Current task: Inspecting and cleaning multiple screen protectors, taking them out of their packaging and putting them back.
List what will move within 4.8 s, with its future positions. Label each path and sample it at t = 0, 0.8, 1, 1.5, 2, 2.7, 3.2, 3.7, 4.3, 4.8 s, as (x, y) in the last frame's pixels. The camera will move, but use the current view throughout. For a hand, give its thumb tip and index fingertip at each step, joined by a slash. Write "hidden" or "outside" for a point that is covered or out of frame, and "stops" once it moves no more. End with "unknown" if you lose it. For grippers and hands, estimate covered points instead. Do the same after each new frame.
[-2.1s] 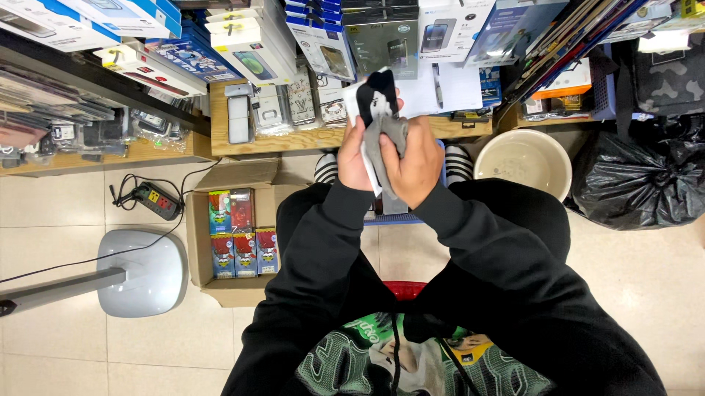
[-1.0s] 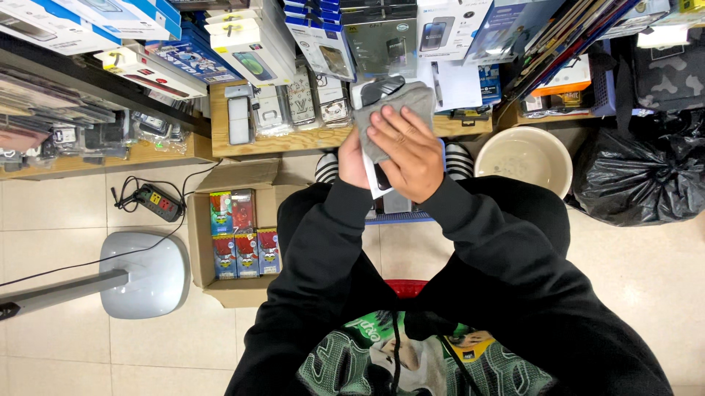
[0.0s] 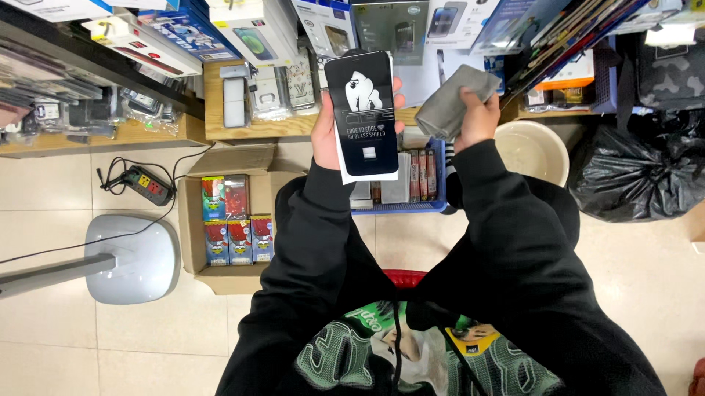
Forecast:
grey cleaning cloth: (454, 101) (435, 164) (436, 163) stops
black glass screen protector with gorilla print: (362, 113) (350, 111) (354, 114) (360, 125) (418, 146) (430, 170) (517, 91) (507, 96) (452, 129) (451, 137)
white protector sleeve: (361, 165) (346, 155) (347, 162) (359, 181) (395, 203) (402, 217) (415, 165) (401, 140) (395, 136) (393, 141)
left hand: (329, 89)/(379, 76) (313, 88)/(379, 82) (312, 86)/(366, 75) (329, 88)/(382, 85) (388, 104)/(447, 119) (405, 124)/(457, 143) (410, 133)/(403, 149) (394, 122)/(394, 119) (395, 123)/(387, 129) (394, 127)/(380, 135)
right hand: (466, 90)/(474, 84) (425, 169)/(434, 169) (431, 161)/(442, 166) (425, 70)/(406, 68) (470, 99)/(428, 61) (482, 145)/(406, 113) (593, 67)/(512, 21) (569, 65)/(508, 20) (457, 124)/(434, 64) (450, 134)/(429, 71)

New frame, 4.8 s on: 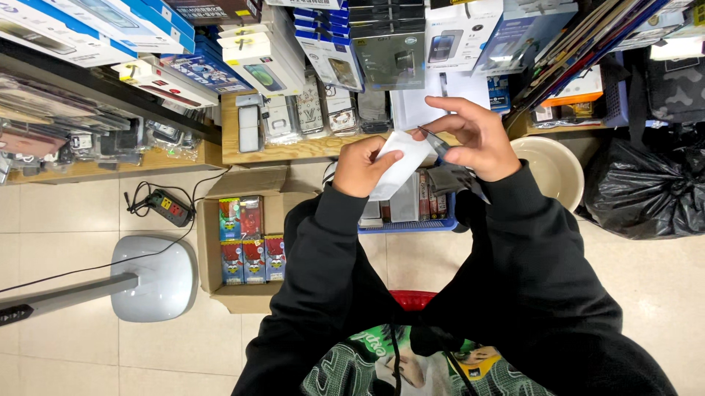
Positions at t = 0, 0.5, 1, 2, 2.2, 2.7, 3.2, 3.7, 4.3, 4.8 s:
black glass screen protector with gorilla print: (452, 163) (448, 151) (490, 138) (502, 127) (487, 133) (462, 123) (410, 141) hidden hidden hidden
white protector sleeve: (398, 165) (412, 165) (407, 171) (428, 194) (427, 199) (443, 205) (408, 185) (410, 166) (386, 133) (406, 123)
left hand: (398, 152)/(386, 160) (416, 154)/(400, 158) (407, 162)/(408, 139) (438, 178)/(430, 179) (440, 184)/(423, 184) (443, 172)/(444, 172) (409, 150)/(406, 144) (418, 153)/(409, 137) (388, 133)/(383, 130) (389, 128)/(367, 120)
right hand: (450, 161)/(428, 100) (449, 169)/(438, 101) (512, 115)/(469, 69) (569, 81)/(503, 58) (547, 86)/(482, 66) (514, 84)/(468, 62) (436, 125)/(404, 121) (421, 138)/(421, 112) (404, 155)/(401, 135) (420, 125)/(440, 115)

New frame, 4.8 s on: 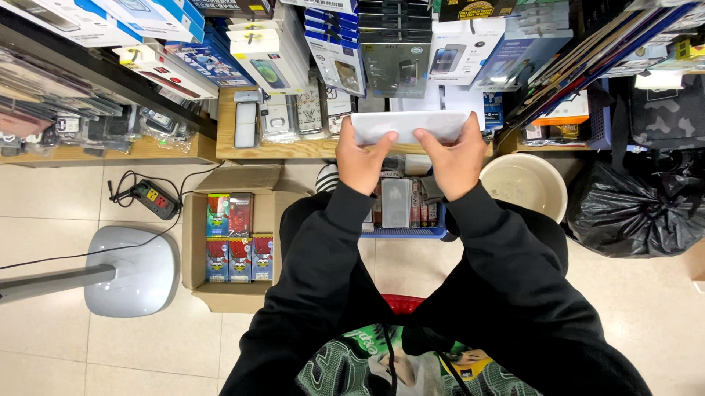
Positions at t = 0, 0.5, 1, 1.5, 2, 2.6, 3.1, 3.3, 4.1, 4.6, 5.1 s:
white protector sleeve: (409, 128) (412, 134) (406, 123) (397, 127) (411, 128) (407, 125) (404, 120) (398, 108) (407, 132) stops
left hand: (392, 132)/(371, 122) (398, 136)/(373, 135) (375, 127)/(366, 125) (358, 119)/(342, 100) (402, 136)/(377, 126) (385, 127)/(370, 126) (371, 121)/(358, 114) (369, 121)/(371, 113) (405, 140)/(401, 136) (404, 149)/(401, 149) (404, 143)/(401, 144)
right hand: (421, 131)/(442, 123) (416, 136)/(457, 129) (434, 125)/(447, 125) (417, 142)/(433, 106) (419, 131)/(439, 123) (428, 125)/(442, 122) (434, 125)/(433, 122) (420, 137)/(416, 128) (413, 138)/(422, 146) (413, 146)/(415, 146) (414, 143)/(412, 142)

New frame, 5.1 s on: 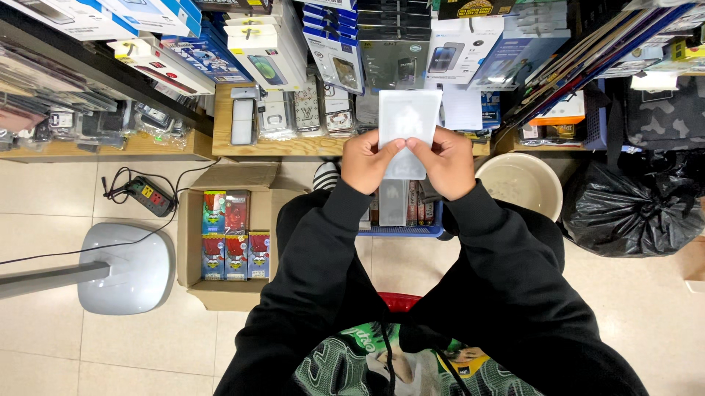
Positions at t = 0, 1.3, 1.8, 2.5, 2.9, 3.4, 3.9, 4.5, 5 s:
white protector sleeve: (407, 134) (397, 162) (391, 202) (390, 198) (391, 197) (392, 208) stops
second white protector sleeve: (360, 199) (360, 199) (360, 199) (360, 199) (360, 199) (358, 197) (363, 177) (371, 135) (391, 157)
second black glass screen protector: hidden hidden hidden hidden hidden hidden (362, 175) (370, 134) (391, 154)
left hand: (403, 140)/(400, 142) (338, 118)/(331, 111) (316, 117)/(336, 130) (324, 134)/(338, 152) (325, 133)/(331, 132) (323, 132)/(310, 146) (321, 131)/(317, 123) (354, 116)/(403, 114) (358, 127)/(417, 134)
right hand: (412, 141)/(411, 140) (405, 171)/(407, 171) (402, 211)/(402, 213) (391, 191)/(391, 203) (374, 196)/(381, 206) (362, 206)/(369, 207) (371, 185)/(375, 189) (419, 145)/(416, 144) (469, 124)/(482, 142)

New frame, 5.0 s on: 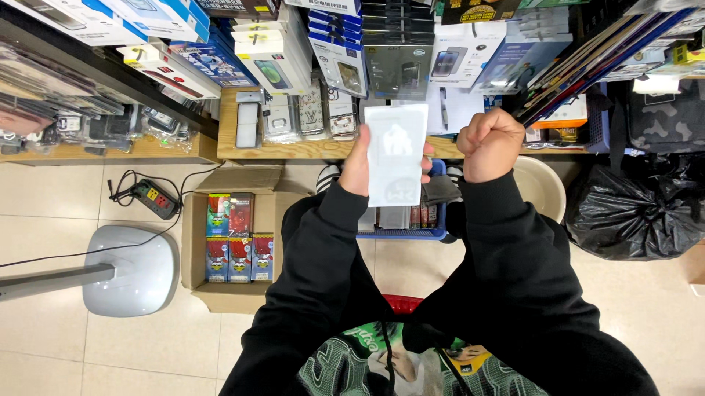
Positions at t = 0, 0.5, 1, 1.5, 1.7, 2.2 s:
second white protector sleeve: (395, 155) (398, 159) (354, 131) (368, 134) (372, 134) (419, 161)
second black glass screen protector: (395, 152) (403, 157) (357, 128) (368, 128) (365, 83) (429, 121)
left hand: (363, 124)/(421, 132) (373, 132)/(428, 137) (319, 108)/(377, 98) (331, 112)/(397, 109) (330, 112)/(401, 115) (387, 139)/(441, 151)
right hand: (473, 122)/(485, 140) (474, 119)/(457, 135) (395, 161)/(395, 167) (384, 173)/(382, 176) (388, 174)/(381, 171) (464, 124)/(451, 120)

